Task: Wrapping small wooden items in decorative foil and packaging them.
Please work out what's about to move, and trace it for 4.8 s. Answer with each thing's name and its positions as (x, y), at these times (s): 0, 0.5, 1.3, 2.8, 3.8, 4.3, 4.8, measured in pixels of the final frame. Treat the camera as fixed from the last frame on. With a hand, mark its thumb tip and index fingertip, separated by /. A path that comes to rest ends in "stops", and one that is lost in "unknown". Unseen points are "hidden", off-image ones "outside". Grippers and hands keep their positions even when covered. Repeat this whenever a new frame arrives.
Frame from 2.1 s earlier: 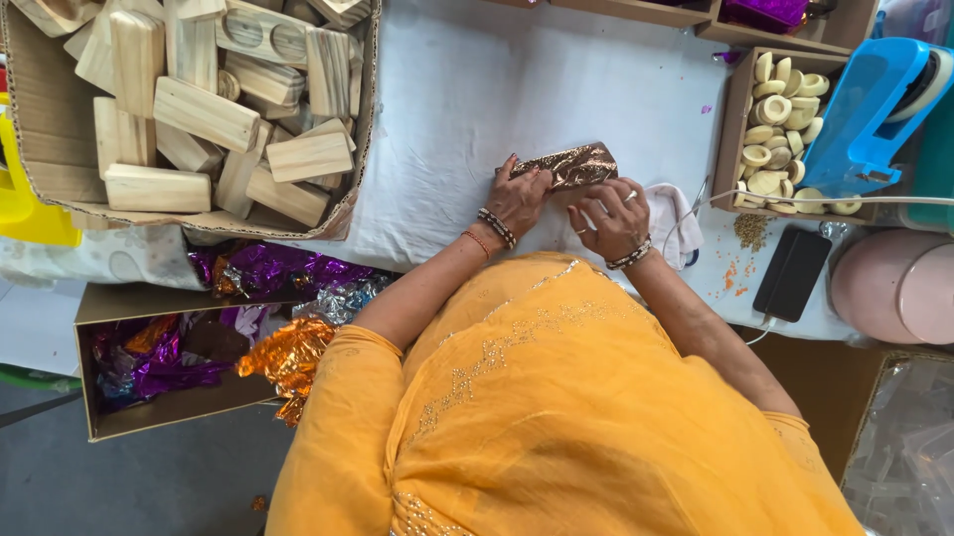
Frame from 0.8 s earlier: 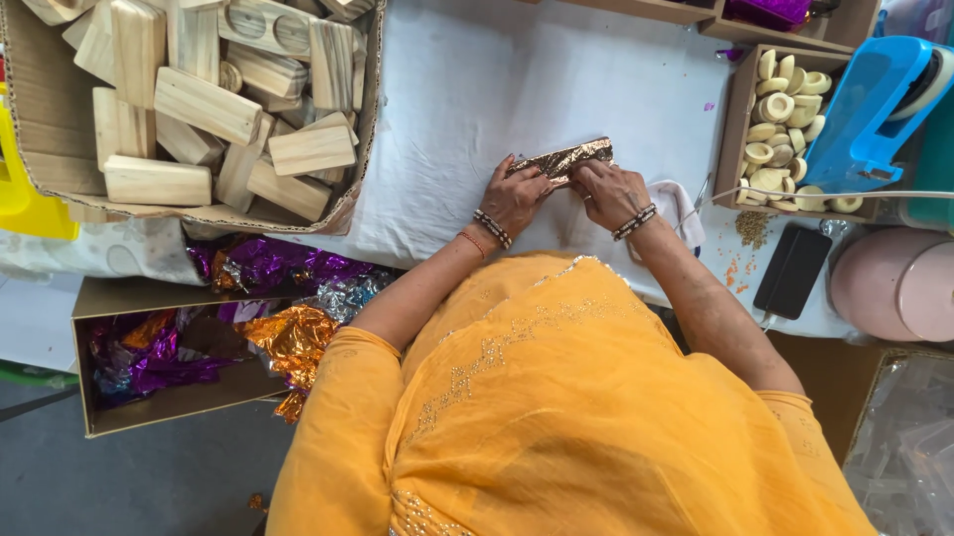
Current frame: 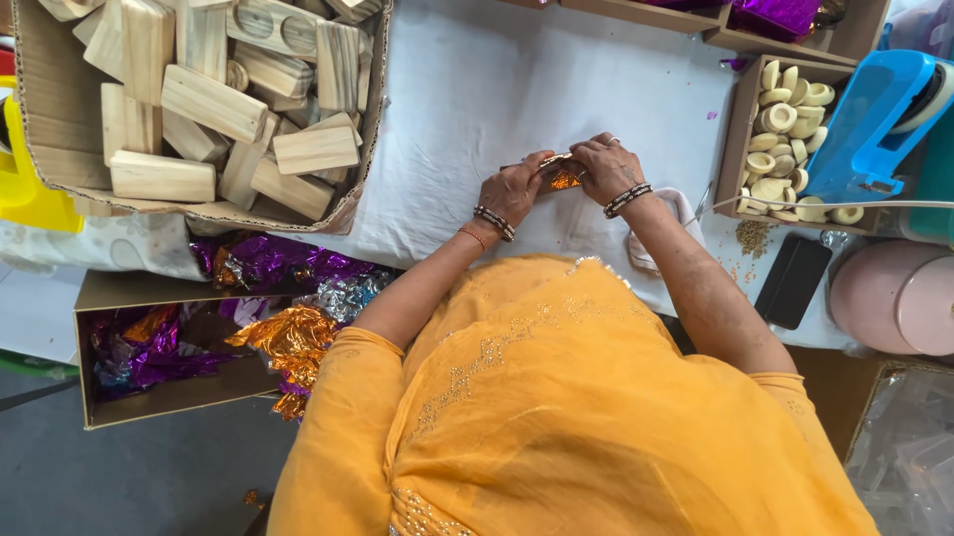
left hand: (539, 173)/(549, 151) (523, 135)/(526, 114) (544, 173)/(533, 139) (555, 190)/(560, 170) (503, 157)/(493, 125) (506, 163)/(493, 156) (550, 190)/(557, 168)
right hand: (582, 171)/(573, 153) (572, 162)/(579, 163) (571, 162)/(581, 159) (609, 156)/(610, 145) (579, 206)/(558, 170) stops

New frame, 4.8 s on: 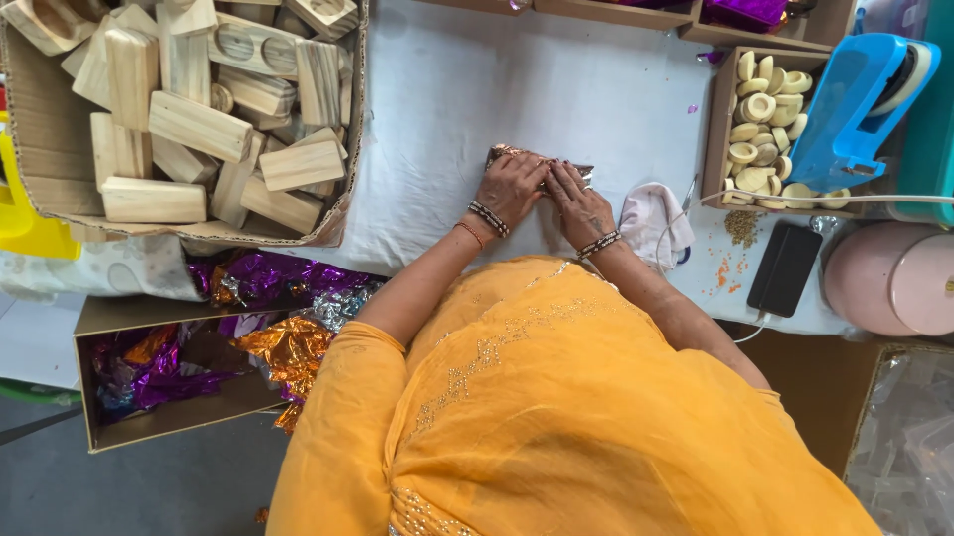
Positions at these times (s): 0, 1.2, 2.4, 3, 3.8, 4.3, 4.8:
right hand: (565, 203)/(549, 171) (550, 192)/(559, 155) (559, 208)/(560, 173) (566, 193)/(563, 161) (570, 193)/(576, 172) (559, 242)/(553, 220) (556, 239)/(549, 224)

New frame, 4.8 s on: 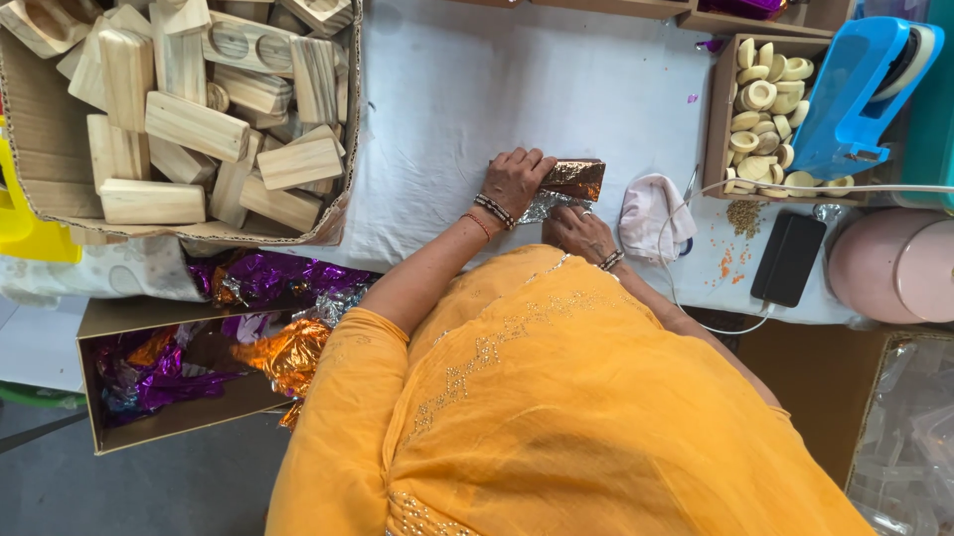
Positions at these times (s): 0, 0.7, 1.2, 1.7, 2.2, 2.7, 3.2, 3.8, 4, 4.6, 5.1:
wooden block wrapped in copper-brown foil: (553, 177) (551, 176) (551, 177) (552, 175) (549, 169) (550, 170) (551, 168) (550, 169) (550, 169) (556, 164) (552, 155)
left hand: (540, 171)/(550, 159) (539, 174)/(550, 158) (539, 174)/(551, 160) (540, 173)/(551, 159) (537, 173)/(550, 157) (538, 190)/(551, 158) (538, 173)/(549, 161) (545, 174)/(543, 173) (542, 173)/(545, 172) (537, 158)/(536, 153) (535, 154)/(530, 147)
right hand: (559, 234)/(551, 219) (558, 238)/(548, 209) (556, 222)/(552, 210) (563, 230)/(553, 212) (560, 209)/(560, 198) (561, 198)/(561, 189) (562, 195)/(561, 186) (568, 187)/(573, 180) (567, 185)/(569, 171) (600, 147)/(599, 135) (606, 157)/(619, 145)

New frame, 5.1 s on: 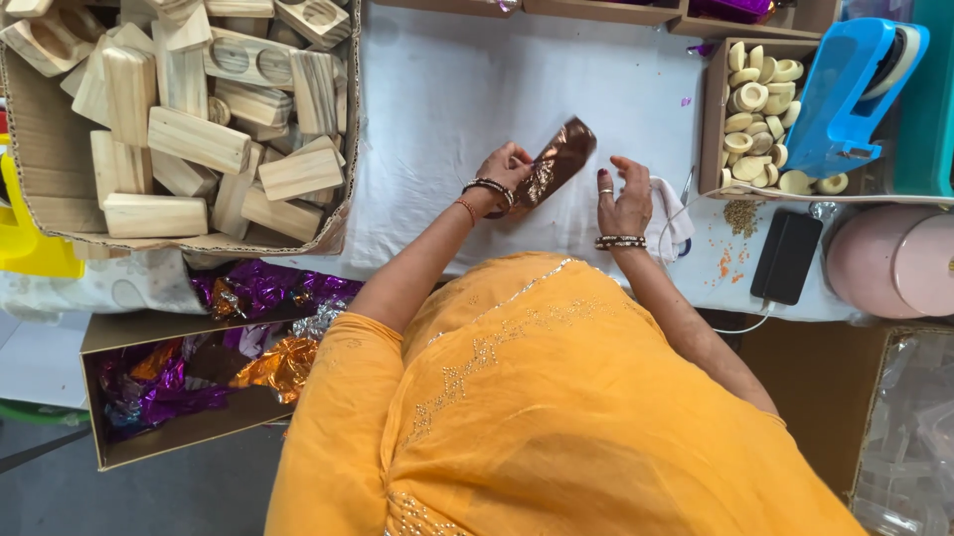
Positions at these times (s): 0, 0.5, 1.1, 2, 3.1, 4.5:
wooden block wrapped in copper-brown foil: (547, 168) (553, 166) (552, 174) (557, 166) (558, 183) (561, 186)
left hand: (530, 168)/(526, 160) (542, 181)/(530, 167) (539, 191)/(562, 176) (557, 208)/(562, 167) (534, 196)/(543, 161) (545, 214)/(561, 173)
right hand: (600, 170)/(612, 159) (542, 208)/(570, 169) (606, 183)/(605, 180) (571, 209)/(580, 176) (573, 214)/(583, 169) (577, 148)/(581, 104)

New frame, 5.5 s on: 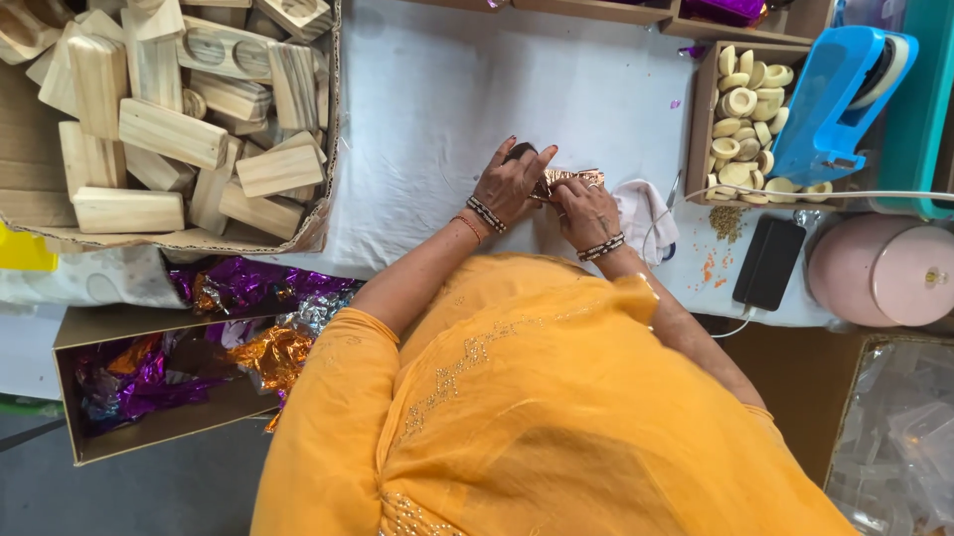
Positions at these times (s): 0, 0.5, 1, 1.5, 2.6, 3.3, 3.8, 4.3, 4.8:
left hand: (542, 202)/(553, 143) (542, 172)/(540, 169) (515, 199)/(526, 172) (535, 175)/(547, 163) (534, 176)/(546, 165) (533, 174)/(545, 163) (529, 179)/(542, 165) (511, 198)/(523, 150) (535, 185)/(543, 163)
right hand: (561, 208)/(556, 197) (555, 205)/(553, 198) (556, 206)/(554, 198) (568, 218)/(567, 208) (616, 184)/(599, 156) (619, 185)/(612, 176) (561, 199)/(553, 164) stops

